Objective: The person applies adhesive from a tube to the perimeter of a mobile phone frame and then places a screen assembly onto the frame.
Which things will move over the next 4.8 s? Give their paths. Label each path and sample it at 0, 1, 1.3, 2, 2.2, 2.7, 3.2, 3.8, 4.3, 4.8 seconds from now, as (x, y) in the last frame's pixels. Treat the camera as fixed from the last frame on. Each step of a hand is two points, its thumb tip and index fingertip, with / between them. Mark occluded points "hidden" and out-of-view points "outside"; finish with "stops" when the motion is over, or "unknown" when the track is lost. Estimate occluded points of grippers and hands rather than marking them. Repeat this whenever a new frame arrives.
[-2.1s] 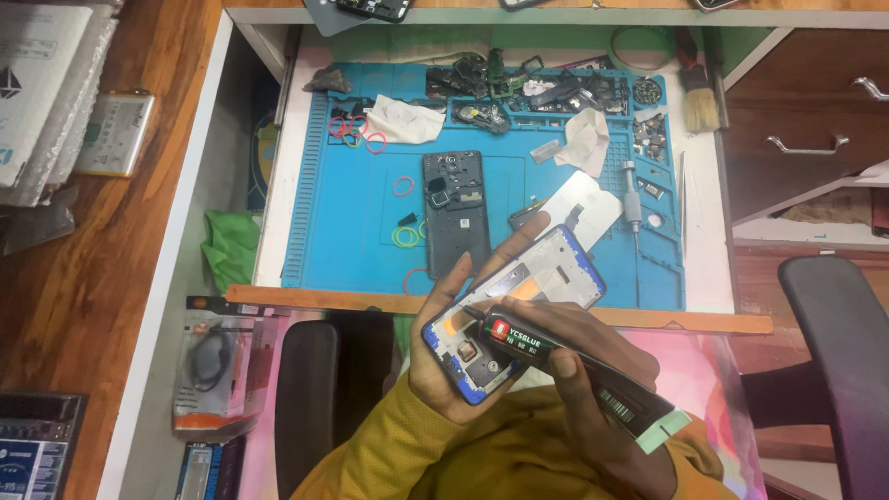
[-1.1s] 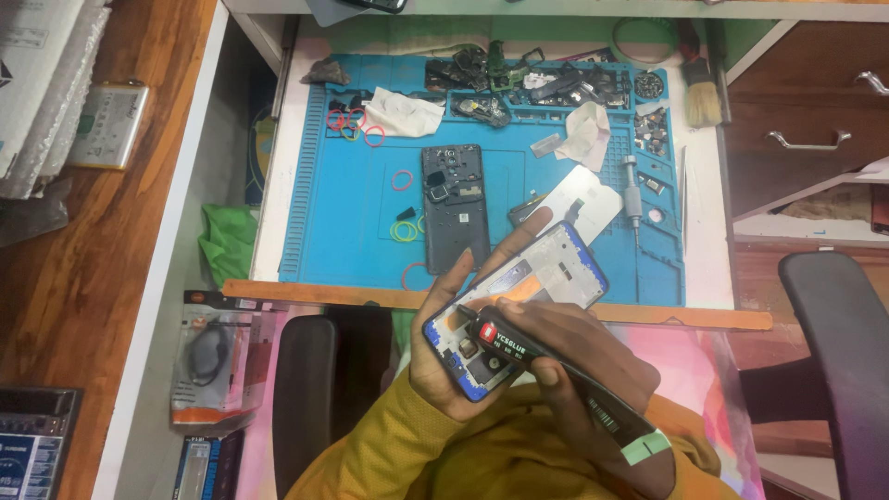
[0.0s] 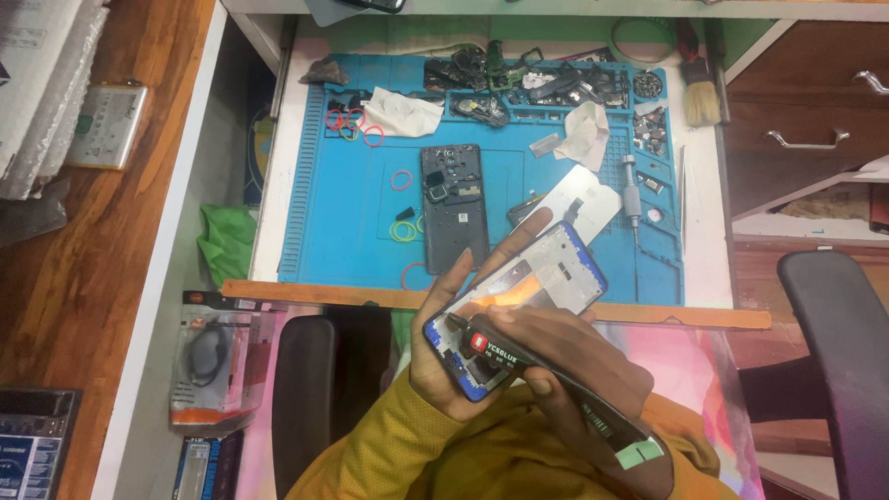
black adhesive tube: (558, 389) (567, 376) (566, 378) (570, 376) (572, 375) (571, 375) (575, 372) stops
right hand: (528, 358)/(513, 312) (537, 351)/(523, 306) (536, 353)/(521, 308) (540, 349)/(526, 308) (543, 346)/(528, 303) (542, 349)/(528, 308) (549, 344)/(534, 300) (551, 341)/(537, 301) (555, 336)/(540, 293) (557, 333)/(541, 292)

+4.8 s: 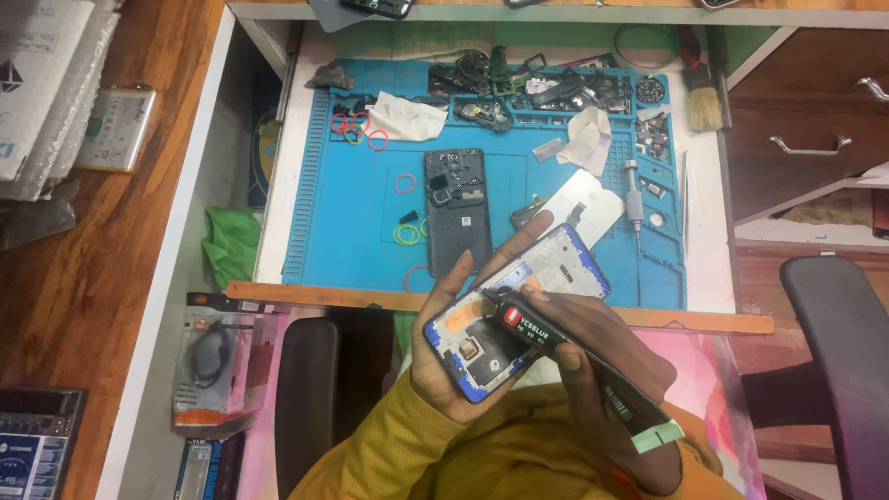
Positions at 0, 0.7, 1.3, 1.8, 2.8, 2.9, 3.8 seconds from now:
black adhesive tube: (583, 368) (585, 368) (590, 361) (592, 362) (591, 356) (595, 354) (599, 353)
right hand: (561, 333)/(545, 293) (561, 331)/(545, 291) (571, 325)/(552, 285) (573, 328)/(552, 286) (572, 322)/(555, 283) (575, 319)/(559, 281) (579, 319)/(564, 281)

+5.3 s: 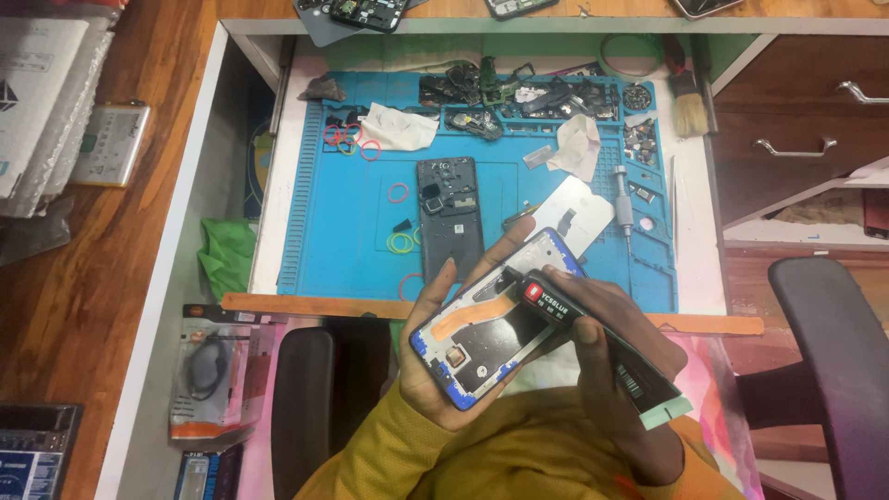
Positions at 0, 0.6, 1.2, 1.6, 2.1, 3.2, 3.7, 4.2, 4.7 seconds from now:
blue-edged phone frame: (500, 318) (501, 317) (490, 324) (485, 337) stops
black adhesive tube: (597, 343) (610, 342) (631, 347) (626, 352) (630, 343) (624, 342) (625, 344) (612, 348) (590, 361)
right hand: (581, 311)/(565, 275) (595, 313)/(567, 273) (632, 322)/(581, 283) (625, 331)/(577, 292) (632, 317)/(587, 282) (619, 313)/(583, 280) (612, 316)/(583, 276) (596, 320)/(567, 281) (565, 328)/(553, 289)

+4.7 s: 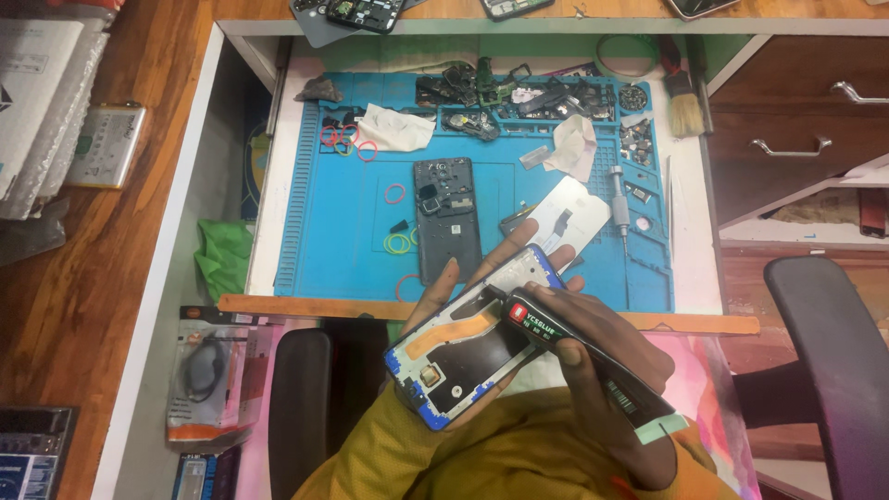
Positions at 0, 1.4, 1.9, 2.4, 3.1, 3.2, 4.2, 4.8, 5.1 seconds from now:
black adhesive tube: (588, 362) (590, 358) (588, 359) (597, 354) (600, 352) stops
right hand: (562, 330)/(550, 290) (568, 326)/(557, 286) (566, 330)/(557, 290) (577, 321)/(567, 283) (580, 321)/(570, 283) (581, 320)/(570, 282) (583, 315)/(573, 279) stops

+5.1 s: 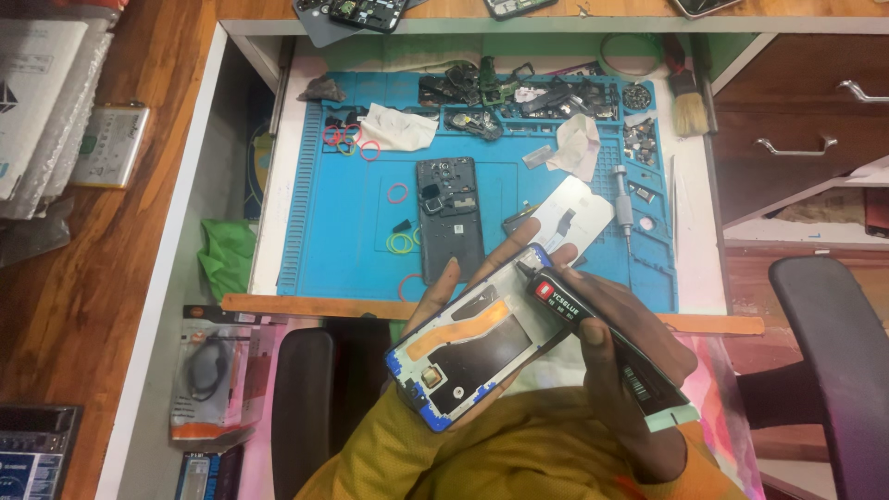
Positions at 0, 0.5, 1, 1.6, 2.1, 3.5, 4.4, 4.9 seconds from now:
black adhesive tube: (606, 346) (620, 339) (609, 345) (612, 341) (607, 346) (615, 339) stops
right hand: (586, 312)/(581, 274) (605, 308)/(592, 270) (591, 311)/(585, 273) (592, 308)/(586, 270) (588, 312)/(583, 273) (598, 304)/(592, 265) stops

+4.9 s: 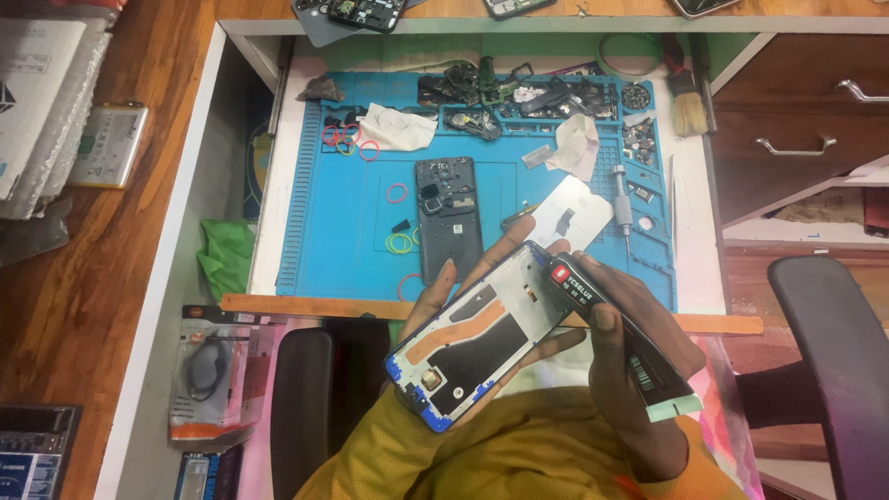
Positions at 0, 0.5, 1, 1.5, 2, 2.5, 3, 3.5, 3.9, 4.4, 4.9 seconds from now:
blue-edged phone frame: (479, 336) (472, 330) (464, 325) (462, 325) (460, 324) (460, 323) (459, 323) (459, 322) (458, 321) (450, 319) (443, 318)
black adhesive tube: (615, 335) (642, 329) stops
left hand: (437, 256)/(527, 225) (434, 255)/(518, 215) (425, 255)/(494, 207) (428, 262)/(486, 207) (428, 261)/(481, 207) (438, 263)/(479, 210) (428, 258)/(479, 210) (430, 257)/(479, 210) (430, 254)/(474, 209) (418, 255)/(471, 216) (413, 263)/(456, 221)
right hand: (599, 296)/(592, 259) (640, 303)/(614, 262) (637, 302)/(611, 264) (631, 296)/(606, 262) (630, 299)/(605, 262) (630, 299)/(605, 262) (629, 302)/(602, 261) (627, 301)/(601, 262) (623, 297)/(599, 260) (627, 300)/(600, 261) (630, 298)/(605, 261)

